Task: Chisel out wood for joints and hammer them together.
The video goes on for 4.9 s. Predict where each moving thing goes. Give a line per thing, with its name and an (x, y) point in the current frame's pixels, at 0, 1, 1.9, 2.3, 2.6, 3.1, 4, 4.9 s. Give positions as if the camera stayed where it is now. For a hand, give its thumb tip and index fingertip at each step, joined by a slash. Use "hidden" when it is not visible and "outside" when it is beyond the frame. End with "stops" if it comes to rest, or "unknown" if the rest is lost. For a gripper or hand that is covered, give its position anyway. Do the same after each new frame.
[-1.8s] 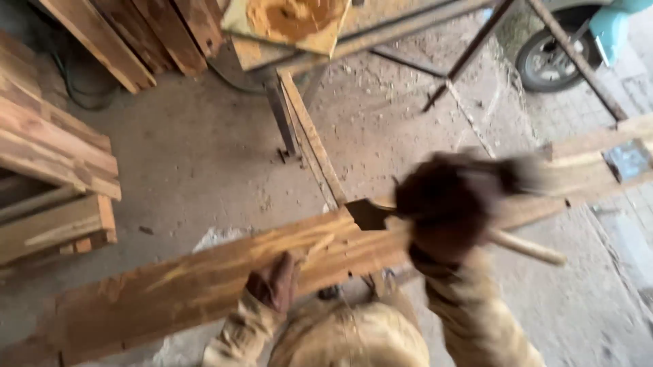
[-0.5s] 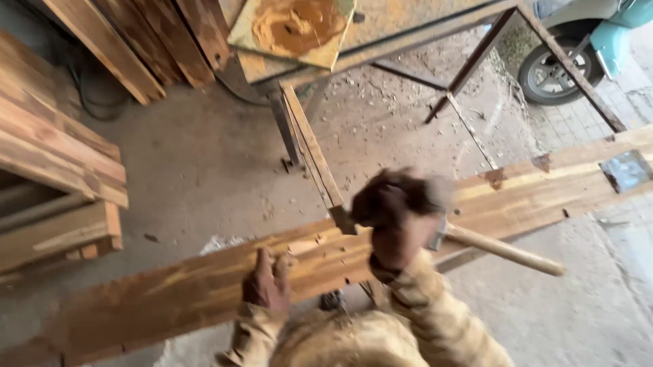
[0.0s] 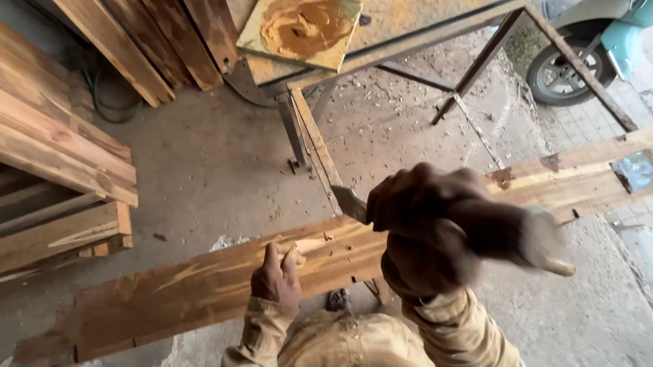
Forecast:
wide chisel with dark wooden handle: (428, 216) (354, 219) (392, 225) (389, 230) (436, 220) (481, 220) (478, 238) (481, 235)
small tapered wooden peg: (304, 248) (301, 244) (311, 251) (326, 247) (330, 247) (326, 257) (324, 274) (325, 264)
left hand: (288, 253)/(288, 258) (289, 250)/(291, 250) (312, 255)/(307, 251) (324, 250)/(321, 246) (326, 252)/(320, 247) (320, 256)/(318, 250) (316, 276)/(316, 269) (321, 273)/(319, 262)
right hand: (407, 209)/(389, 206) (359, 197)/(362, 194) (408, 213)/(391, 214) (420, 208)/(398, 216) (515, 224)/(482, 234) (454, 213)/(430, 230) (458, 194)/(421, 206) (451, 201)/(430, 220)

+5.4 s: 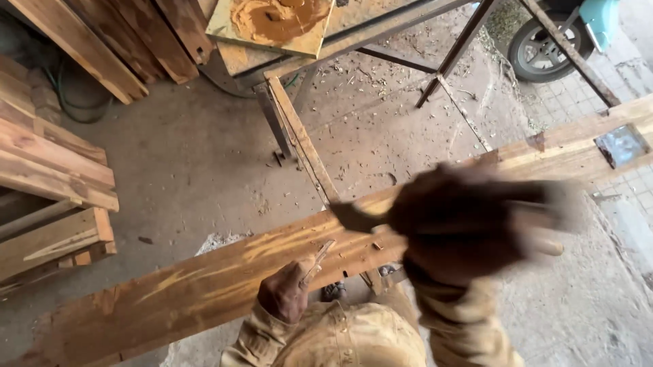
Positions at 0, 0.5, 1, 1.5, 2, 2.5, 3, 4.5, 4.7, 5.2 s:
wide chisel with dark wooden handle: (434, 212) (407, 213) (353, 224) (360, 222) (362, 221) (367, 216) (375, 217) (380, 222) (390, 230) (346, 234)
small tapered wooden peg: (316, 260) (313, 253) (302, 260) (313, 265) (315, 263) (303, 261) (317, 258) (302, 259) (314, 277) (331, 276)
left hand: (307, 274)/(310, 263) (304, 263)/(300, 255) (298, 269)/(295, 269) (300, 276)/(305, 265) (298, 278)/(308, 270) (297, 268)/(296, 268) (303, 280)/(304, 270) (283, 262)/(278, 259) (308, 281)/(307, 271) (285, 295)/(298, 289)
right hand: (463, 207)/(435, 219) (417, 192)/(407, 207) (370, 191)/(364, 200) (367, 198)/(370, 209) (371, 198)/(372, 197) (397, 189)/(399, 199) (392, 183)/(387, 191) (398, 209)/(385, 200) (413, 210)/(397, 207) (337, 226)/(338, 228)

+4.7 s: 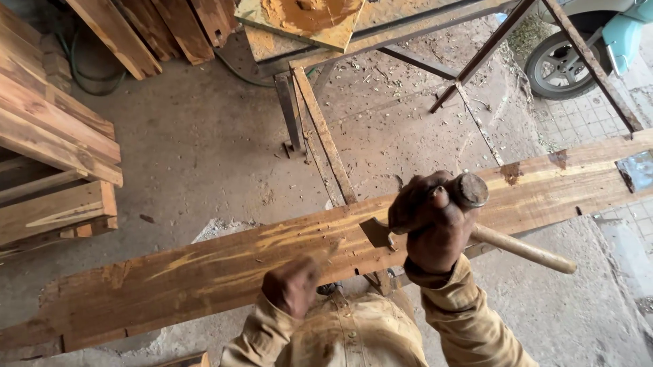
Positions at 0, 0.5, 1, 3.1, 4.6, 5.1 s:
wide chisel with dark wooden handle: (413, 216) (366, 216) (408, 230) hidden hidden hidden
small tapered wooden peg: (321, 259) (339, 259) (355, 267) (320, 12) (322, 27) outside
left hand: (315, 262)/(315, 252) (292, 274)/(306, 269) (349, 293)/(352, 279) (323, 25)/(318, 23) (315, 41)/(304, 54) (325, 18)/(330, 32)
right hand: (441, 197)/(422, 193) (358, 208)/(356, 210) (405, 219)/(403, 223) unknown

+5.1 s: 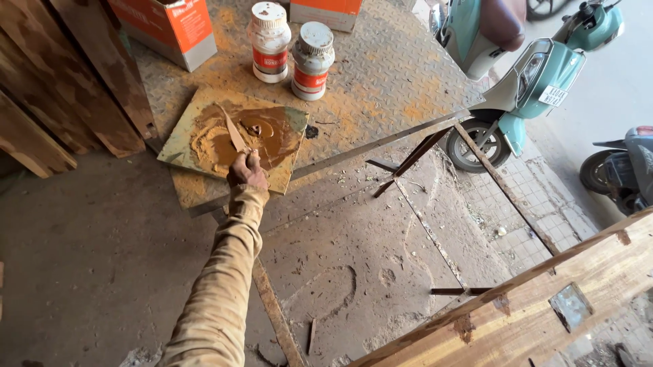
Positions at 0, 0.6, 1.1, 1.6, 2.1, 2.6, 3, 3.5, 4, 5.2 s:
wide chisel with dark wooden handle: hidden (593, 363) (549, 329) (533, 338) stops
small tapered wooden peg: (233, 131) (297, 171) (365, 329) outside outside outside (403, 353) (410, 348) (415, 347) (408, 346)
left hand: (251, 152)/(258, 163) (285, 212)/(284, 207) outside/(341, 361) outside outside outside (408, 362)/(402, 359) (418, 360)/(409, 348) (420, 358)/(415, 344) (409, 363)/(404, 351)

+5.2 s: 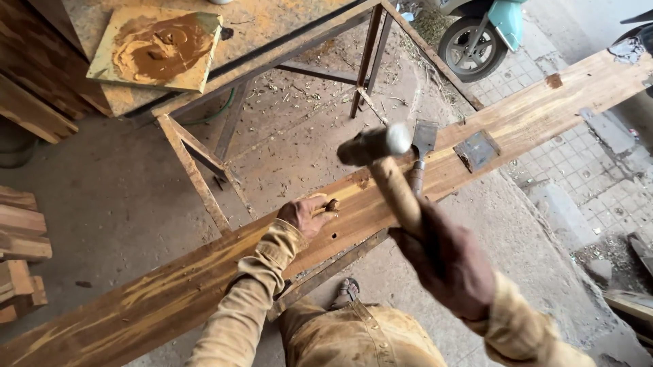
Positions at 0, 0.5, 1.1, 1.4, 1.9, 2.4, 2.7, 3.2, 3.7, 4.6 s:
wide chisel with dark wooden handle: (419, 166) (419, 166) (423, 166) (402, 178) (198, 275) (201, 286) (201, 288) (197, 292) (198, 298) (198, 298)
steel hammer with wooden handle: (403, 202) (418, 235) (497, 290) (496, 276) (391, 235) (383, 216) (377, 215) (382, 210) (387, 219) (378, 239)
left hand: (331, 217)/(330, 211) (340, 208)/(330, 188) (431, 192)/(409, 165) (397, 222)/(387, 206) (216, 298)/(188, 288) (212, 301)/(192, 298) (218, 304)/(185, 295) (223, 283)/(188, 270) (240, 266)/(212, 252) (287, 249)/(277, 237)
right hand: (391, 243)/(392, 210) (411, 265)/(412, 244) (481, 305)/(488, 300) (480, 296)/(490, 288) (393, 265)/(392, 232) (377, 246)/(380, 214) (377, 240)/(380, 212) (380, 243)/(384, 208) (380, 253)/(384, 217) (380, 256)/(383, 224)

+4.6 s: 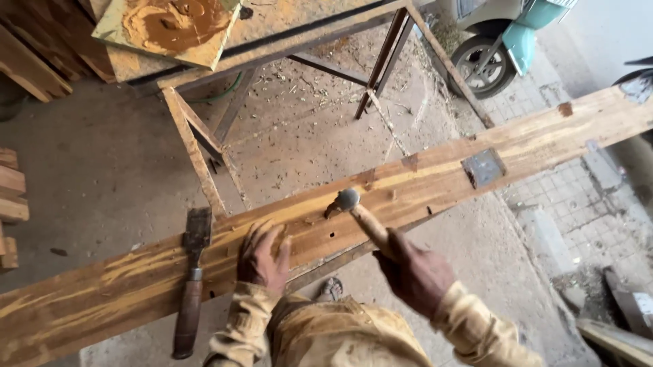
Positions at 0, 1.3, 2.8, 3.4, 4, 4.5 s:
steel hammer with wooden handle: (380, 236) (395, 268) (322, 268) (340, 258) (346, 273) (420, 291)
small tapered wooden peg: (331, 211) (331, 211) (331, 211) (331, 211) (331, 211) (357, 185)
left hand: (285, 236)/(276, 222) (333, 175)/(332, 195) (285, 200)/(286, 191) (288, 201)/(289, 191) (308, 190)/(310, 182) (359, 196)/(353, 190)
right hand: (379, 253)/(386, 222) (395, 283)/(402, 276) (337, 285)/(343, 260) (342, 278)/(350, 250) (352, 301)/(358, 266) (412, 311)/(423, 292)

